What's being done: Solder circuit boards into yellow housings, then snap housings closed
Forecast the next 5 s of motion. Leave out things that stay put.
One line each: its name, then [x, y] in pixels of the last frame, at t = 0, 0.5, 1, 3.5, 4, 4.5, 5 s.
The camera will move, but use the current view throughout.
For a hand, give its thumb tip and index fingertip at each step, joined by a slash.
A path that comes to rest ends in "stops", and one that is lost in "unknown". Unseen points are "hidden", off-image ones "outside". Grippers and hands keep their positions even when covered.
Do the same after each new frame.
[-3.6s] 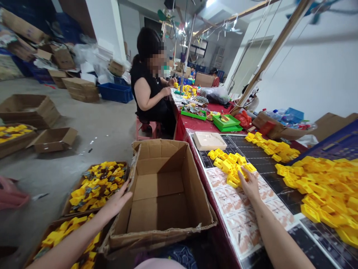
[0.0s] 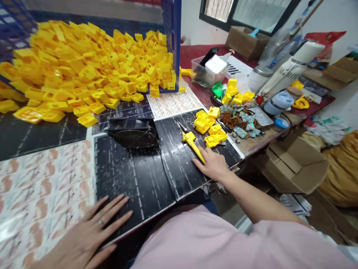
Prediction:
yellow soldering iron: [192, 143] [196, 149] [202, 148] [192, 142] stops
left hand: [117, 237]/[134, 214] [121, 249]/[132, 220] [132, 251]/[144, 222] unknown
right hand: [193, 159]/[197, 146] [202, 164]/[203, 158] [205, 160]/[205, 157] [172, 79]/[174, 80] [169, 94]/[171, 96] [175, 109]/[180, 100] [179, 92]/[178, 85]

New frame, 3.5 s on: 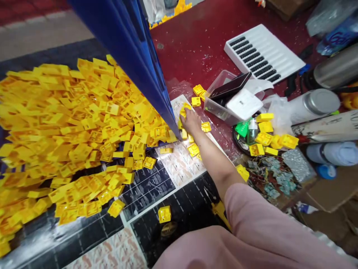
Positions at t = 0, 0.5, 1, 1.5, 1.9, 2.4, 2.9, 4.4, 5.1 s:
bunch of yellow housings: [6, 215] [6, 215] [6, 215] [6, 215] [6, 215] [6, 215] [6, 215] [37, 196] [118, 236]
right hand: [181, 116]/[182, 112] [184, 148]/[185, 142] [196, 169]/[197, 147] [194, 136]/[190, 122] [187, 89]/[188, 83] [189, 131]/[190, 128] [166, 168]/[169, 164] [15, 191]/[13, 181] outside

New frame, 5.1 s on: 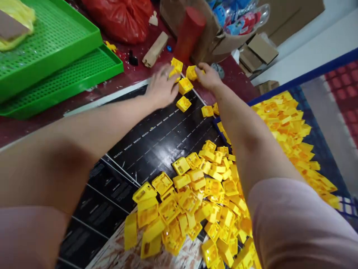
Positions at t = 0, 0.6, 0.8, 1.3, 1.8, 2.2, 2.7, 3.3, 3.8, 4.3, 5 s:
bunch of yellow housings: [165, 209] [165, 209] [165, 209] [165, 209] [168, 223] [165, 211] [166, 214] stops
left hand: [176, 88]/[181, 78] [185, 72]/[181, 62] [182, 86]/[183, 75] [209, 154]/[204, 146] outside/[176, 258] outside/[180, 256] outside/[204, 268] outside outside outside outside

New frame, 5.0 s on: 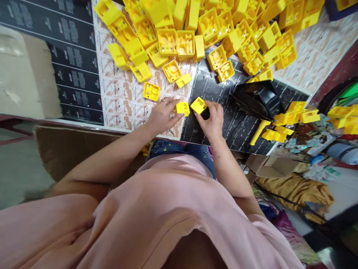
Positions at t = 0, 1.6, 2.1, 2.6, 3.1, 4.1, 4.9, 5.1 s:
yellow plastic housing: [183, 109] [159, 110] [163, 116] [165, 116] [161, 119] [136, 104] [114, 110] [114, 110]
yellow plastic housing: [198, 105] [183, 101] [178, 104] [179, 105] [196, 110] [175, 85] [186, 88] [188, 88]
yellow plastic housing: [183, 80] [198, 90] [195, 104] [194, 109] [287, 145] [317, 85] stops
yellow plastic housing: [141, 72] [141, 72] [141, 72] [141, 72] [141, 72] [141, 72] [149, 74] [153, 79]
left hand: [181, 115]/[179, 100] [157, 109]/[163, 94] [174, 114]/[176, 99] [174, 112]/[177, 100] [166, 109]/[167, 106] [148, 102]/[143, 85] [158, 83]/[145, 62] [160, 91]/[150, 69]
right hand: [196, 112]/[202, 101] [184, 89]/[187, 84] [179, 101]/[186, 92] [177, 107]/[181, 96] [279, 136]/[284, 132] [175, 75]/[170, 76] [194, 76]/[177, 83] [194, 77]/[179, 82]

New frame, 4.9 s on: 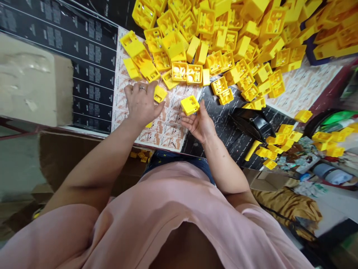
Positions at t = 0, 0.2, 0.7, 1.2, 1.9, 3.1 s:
yellow plastic housing: [190, 105] [192, 107] [201, 120] [183, 109] [188, 110] [191, 116]
yellow plastic housing: [159, 94] [164, 100] [162, 111] [145, 122] [143, 142] [143, 142]
yellow plastic housing: hidden hidden [148, 73] [148, 73] [162, 102] [161, 109]
yellow plastic housing: [169, 79] [169, 79] [169, 79] [169, 79] [178, 103] [179, 106]
left hand: [167, 102]/[156, 84] [168, 111]/[162, 91] [165, 121]/[160, 96] [154, 118]/[153, 106] [168, 110]/[163, 87] [167, 119]/[160, 95]
right hand: [199, 100]/[184, 103] [199, 101]/[185, 103] [201, 118]/[195, 117] [168, 105]/[172, 95] [176, 110]/[182, 96] [175, 113]/[183, 103]

